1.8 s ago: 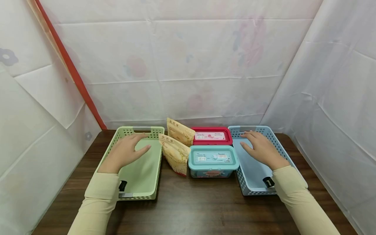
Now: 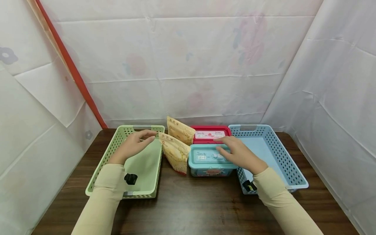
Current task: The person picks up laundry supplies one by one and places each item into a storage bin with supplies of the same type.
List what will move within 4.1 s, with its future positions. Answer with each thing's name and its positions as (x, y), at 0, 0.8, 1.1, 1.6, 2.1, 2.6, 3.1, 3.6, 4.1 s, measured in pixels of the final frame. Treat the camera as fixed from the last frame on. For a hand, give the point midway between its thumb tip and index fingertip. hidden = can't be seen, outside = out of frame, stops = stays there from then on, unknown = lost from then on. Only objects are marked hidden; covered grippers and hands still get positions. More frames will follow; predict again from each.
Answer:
left hand: (151, 136) (154, 138) (155, 138) (156, 139) (156, 139) (156, 139) (156, 138) (155, 134) (154, 129)
right hand: (211, 147) (186, 156) (182, 158) (181, 161) (181, 161) (180, 160) (181, 159) (181, 155) (181, 152)

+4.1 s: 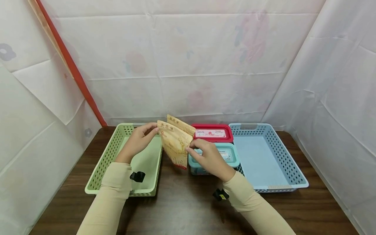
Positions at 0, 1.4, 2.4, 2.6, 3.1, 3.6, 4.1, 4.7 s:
yellow laundry supply pouch: (175, 144) (175, 137) (174, 135) (173, 134) (174, 135) (169, 135) (165, 135) (153, 132)
left hand: (154, 128) (151, 121) (147, 123) (147, 123) (147, 126) (141, 126) (137, 126) (124, 122)
right hand: (181, 152) (184, 143) (188, 131) (188, 130) (189, 127) (185, 128) (181, 128) (169, 124)

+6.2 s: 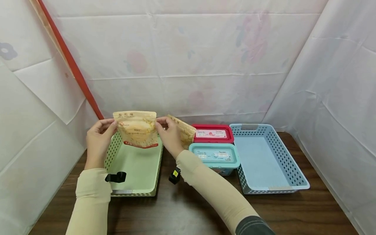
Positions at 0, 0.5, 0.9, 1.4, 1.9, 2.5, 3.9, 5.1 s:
left hand: (110, 121) (111, 123) (111, 125) (112, 127) (112, 126) (108, 124) (113, 122) (141, 129)
right hand: (149, 122) (148, 125) (147, 126) (146, 127) (146, 126) (146, 125) (155, 132) (183, 139)

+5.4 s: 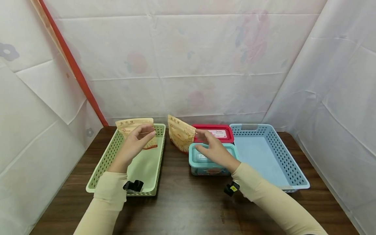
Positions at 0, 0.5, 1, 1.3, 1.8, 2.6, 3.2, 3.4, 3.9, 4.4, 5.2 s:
yellow laundry supply pouch: (182, 134) (182, 134) (182, 134) (182, 134) (182, 134) (182, 134) (182, 134) (182, 134) (182, 133) (182, 132) (182, 126)
left hand: (148, 129) (156, 127) (158, 126) (160, 125) (162, 123) (163, 120) (164, 120) (164, 121) (164, 120) (163, 118) (161, 112)
right hand: (189, 139) (193, 138) (191, 138) (192, 137) (190, 137) (189, 137) (188, 138) (188, 138) (189, 139) (189, 138) (191, 130)

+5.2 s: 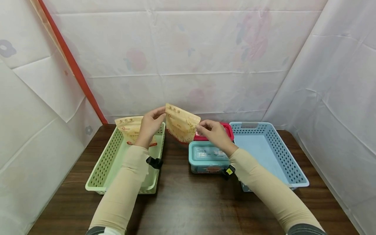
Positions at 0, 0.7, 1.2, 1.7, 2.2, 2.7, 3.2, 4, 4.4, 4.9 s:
yellow laundry supply pouch: (182, 125) (181, 121) (182, 118) (184, 118) (185, 120) (184, 122) (183, 122) (173, 124) (166, 125) (151, 128)
left hand: (161, 110) (159, 106) (160, 103) (160, 104) (160, 108) (158, 111) (157, 112) (147, 115) (140, 116) (124, 119)
right hand: (191, 129) (192, 123) (195, 116) (198, 113) (200, 112) (200, 112) (199, 114) (189, 117) (182, 119) (166, 122)

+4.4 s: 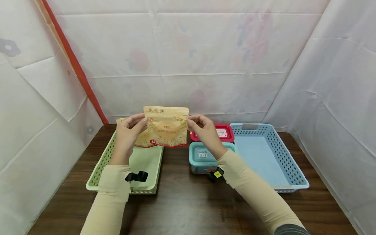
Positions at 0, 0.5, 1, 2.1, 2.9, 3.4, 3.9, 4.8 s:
yellow laundry supply pouch: (167, 126) (151, 129) (142, 132) (132, 137) (131, 141) stops
left hand: (141, 116) (125, 119) (114, 122) (104, 130) (104, 136) (104, 139) stops
right hand: (182, 120) (167, 123) (157, 125) (144, 131) (141, 137) stops

